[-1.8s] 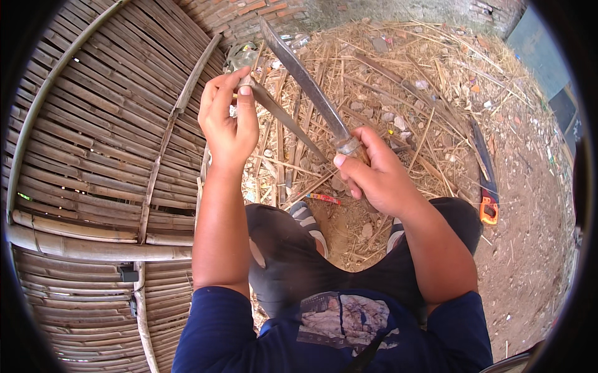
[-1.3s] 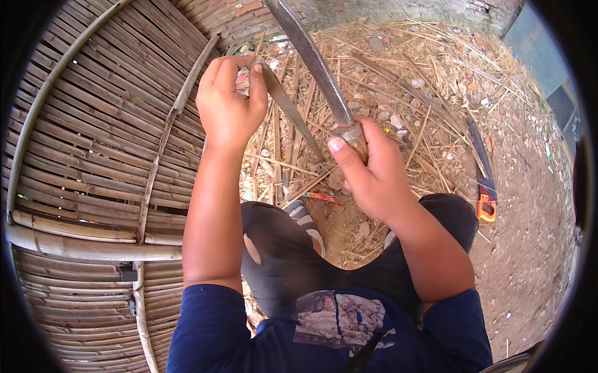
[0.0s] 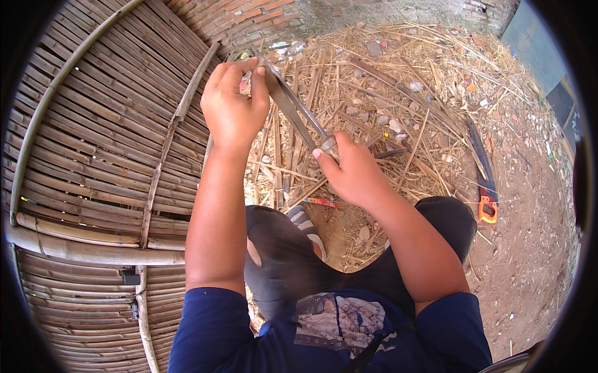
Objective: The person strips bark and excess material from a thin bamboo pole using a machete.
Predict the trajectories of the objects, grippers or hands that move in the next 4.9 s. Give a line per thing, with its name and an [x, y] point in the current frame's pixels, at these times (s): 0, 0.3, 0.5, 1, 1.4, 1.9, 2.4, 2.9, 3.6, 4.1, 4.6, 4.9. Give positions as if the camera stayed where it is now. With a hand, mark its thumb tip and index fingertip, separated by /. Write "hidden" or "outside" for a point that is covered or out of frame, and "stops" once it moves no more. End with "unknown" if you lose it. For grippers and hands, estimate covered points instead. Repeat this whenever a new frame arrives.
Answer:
machete: [301, 108] [300, 107] [298, 103] [301, 89] [298, 112] [296, 105] [299, 114] [298, 121] [296, 136] [300, 151] [286, 160] [290, 166]
thin split bamboo pole: [292, 114] [292, 113] [290, 112] [286, 115] [285, 118] [289, 118] [287, 118] [283, 126] [273, 125] [262, 132] [241, 149] [246, 156]
left hand: [260, 68]/[254, 64] [260, 70]/[255, 66] [258, 70]/[253, 66] [257, 72]/[253, 69] [255, 74]/[251, 70] [259, 75]/[254, 70] [253, 77]/[250, 72] [246, 80]/[242, 76] [228, 89]/[224, 85] [204, 99]/[200, 97] [168, 132]/[148, 123] [183, 135]/[166, 128]
right hand: [321, 152]/[334, 148] [318, 155]/[334, 154] [314, 154]/[324, 161] [313, 146]/[327, 140] [316, 153]/[330, 153] [316, 153]/[332, 149] [312, 154]/[328, 154] [311, 156]/[326, 160] [309, 167]/[325, 167] [314, 179]/[326, 174] [303, 186]/[316, 179] [305, 190]/[318, 187]

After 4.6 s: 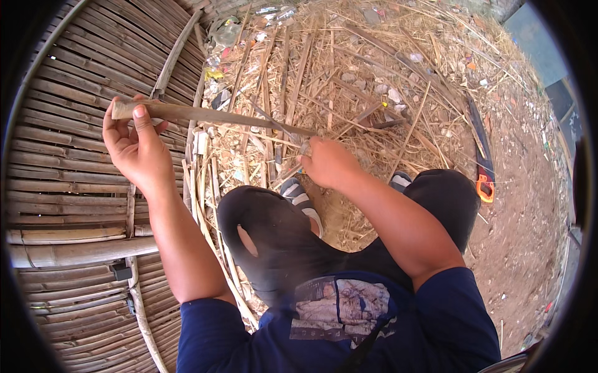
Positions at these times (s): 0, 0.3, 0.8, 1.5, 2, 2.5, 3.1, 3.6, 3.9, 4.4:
machete: [282, 130] [286, 136] [299, 140] [301, 100] [327, 86] [319, 75] [276, 139] [326, 77] [275, 142] [328, 81]
thin split bamboo pole: [234, 118] [241, 126] [246, 126] [246, 118] [281, 100] [283, 77] [298, 89] [292, 115] [290, 105] [287, 127]
left hand: [144, 105]/[120, 97] [163, 106]/[142, 99] [164, 111]/[143, 105] [136, 204]/[125, 201] [194, 189]/[182, 187] [215, 184]/[208, 192] [223, 197]/[221, 212] [215, 224]/[215, 238] [216, 219]/[219, 235] [208, 237]/[208, 249]
right hand: [302, 159]/[317, 151] [304, 162]/[317, 158] [311, 168]/[321, 159] [332, 134]/[344, 123] [366, 122]/[375, 108] [365, 119]/[378, 105] [336, 150]/[344, 140] [356, 122]/[364, 113] [339, 151]/[343, 137] [367, 121]/[371, 110]

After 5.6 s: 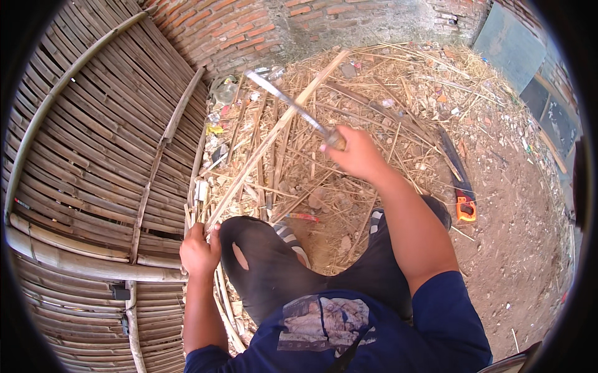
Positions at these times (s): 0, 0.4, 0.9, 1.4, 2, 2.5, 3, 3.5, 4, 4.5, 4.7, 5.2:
machete: [297, 108] [262, 166] [259, 183] [287, 130] [279, 143] [282, 140] [300, 124] [293, 118] [257, 166] [275, 148] [272, 128] [258, 134]
thin split bamboo pole: [271, 137] [281, 130] [286, 139] [268, 146] [260, 162] [258, 173] [256, 179] [258, 170] [273, 197] [274, 187] [262, 171] [232, 167]
left hand: [216, 226]/[204, 235] [223, 221]/[208, 225] [222, 231]/[207, 231] [208, 241]/[194, 243] [191, 257]/[178, 259] [185, 260]/[174, 260] [179, 261]/[171, 262] [184, 256]/[174, 257] [208, 233]/[194, 227] [221, 220]/[186, 202] [150, 239]/[124, 234] [104, 168]/[128, 143]
right hand: [324, 150]/[335, 146] [317, 171]/[318, 159] [316, 174]/[314, 164] [335, 154]/[335, 141] [335, 158]/[335, 147] [333, 161]/[334, 151] [340, 153]/[346, 145] [329, 157]/[332, 143] [312, 184]/[309, 167] [321, 176]/[319, 158] [316, 168]/[319, 155] [288, 171]/[292, 161]

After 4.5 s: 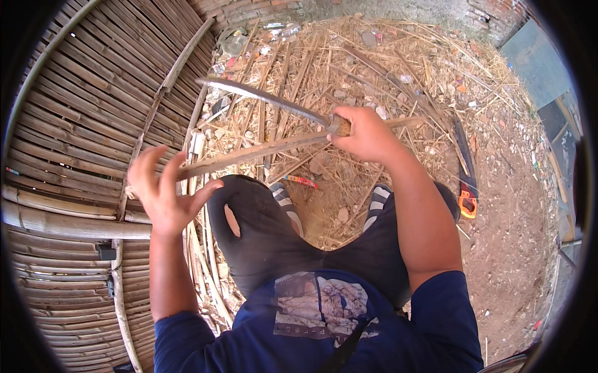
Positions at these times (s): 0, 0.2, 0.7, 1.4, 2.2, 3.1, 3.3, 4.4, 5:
machete: [282, 103] [282, 80] [264, 86] [282, 91] [283, 125] [261, 94] [231, 107] [262, 153] [282, 153]
thin split bamboo pole: [277, 146] [264, 127] [231, 119] [214, 119] [218, 119] [212, 125] [202, 128] [208, 133] [209, 134]
left hand: [212, 181]/[171, 158] [127, 204]/[101, 197] [81, 120]/[109, 89] [140, 112]/[173, 93] [132, 116]/[165, 98] [130, 123]/[158, 106] [127, 129]/[153, 113] [127, 138]/[149, 121] [128, 136]/[150, 121]
right hand: [331, 140]/[331, 121] [327, 132]/[331, 118] [293, 130]/[299, 120] [296, 131]/[308, 132] [291, 160]/[299, 156] [261, 135]/[269, 134] [246, 150]/[253, 145] [274, 179]/[280, 170] [291, 178]/[297, 172]

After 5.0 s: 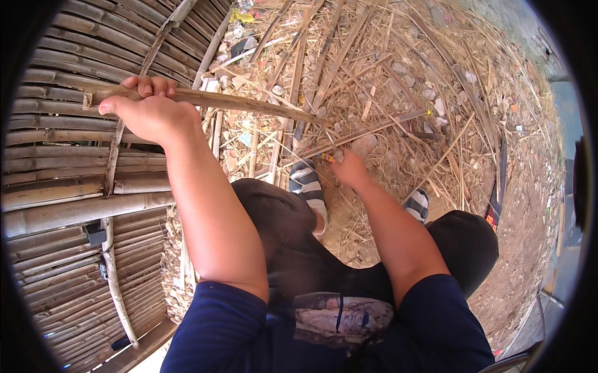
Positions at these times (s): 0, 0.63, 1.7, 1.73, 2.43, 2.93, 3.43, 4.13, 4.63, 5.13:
machete: [323, 127] [322, 134] [296, 127] [302, 127] [292, 122] [311, 132] [302, 123] [304, 118] [345, 84] [345, 74]
thin split bamboo pole: [239, 104] [242, 103] [243, 108] [243, 108] [253, 103] [250, 103] [251, 103] [228, 101] [231, 98] [224, 104]
left hand: [100, 111]/[137, 80] [100, 115]/[136, 81] [107, 116]/[141, 86] [107, 116]/[141, 88] [118, 103]/[154, 76] [120, 105]/[155, 81] [118, 104]/[154, 78] [57, 143]/[97, 94] [60, 128]/[118, 75] [51, 141]/[116, 97]
right hand: [330, 162]/[336, 153] [324, 167]/[332, 159] [302, 165]/[311, 154] [306, 164]/[314, 154] [303, 164]/[308, 154] [315, 166]/[323, 158] [306, 164]/[316, 155] [311, 159]/[319, 153] [331, 137]/[338, 135] [333, 127]/[339, 123]

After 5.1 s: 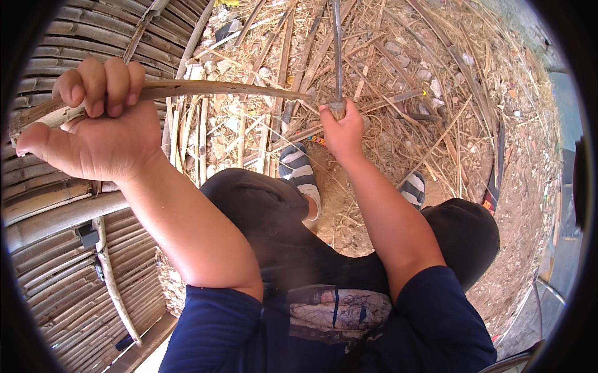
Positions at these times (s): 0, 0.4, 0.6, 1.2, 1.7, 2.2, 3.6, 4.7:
machete: [337, 51] [335, 61] [290, 67] [312, 105] [309, 108] [284, 107] [271, 101] [263, 81]
thin split bamboo pole: [194, 88] [219, 76] [233, 72] [227, 76] [233, 82] [230, 90] [227, 87] [208, 84]
left hand: [17, 158]/[79, 95] [22, 130]/[87, 90] [46, 100]/[115, 68] [52, 118]/[115, 70] [56, 129]/[105, 83] [63, 137]/[105, 99] [71, 137]/[110, 96] [45, 200]/[62, 151]
right hand: [325, 108]/[332, 103] [320, 115]/[328, 112] [294, 123]/[302, 116] [308, 142]/[316, 135] [310, 150]/[317, 143] [296, 152]/[302, 140] [285, 151]/[292, 142] [302, 136]/[310, 117]

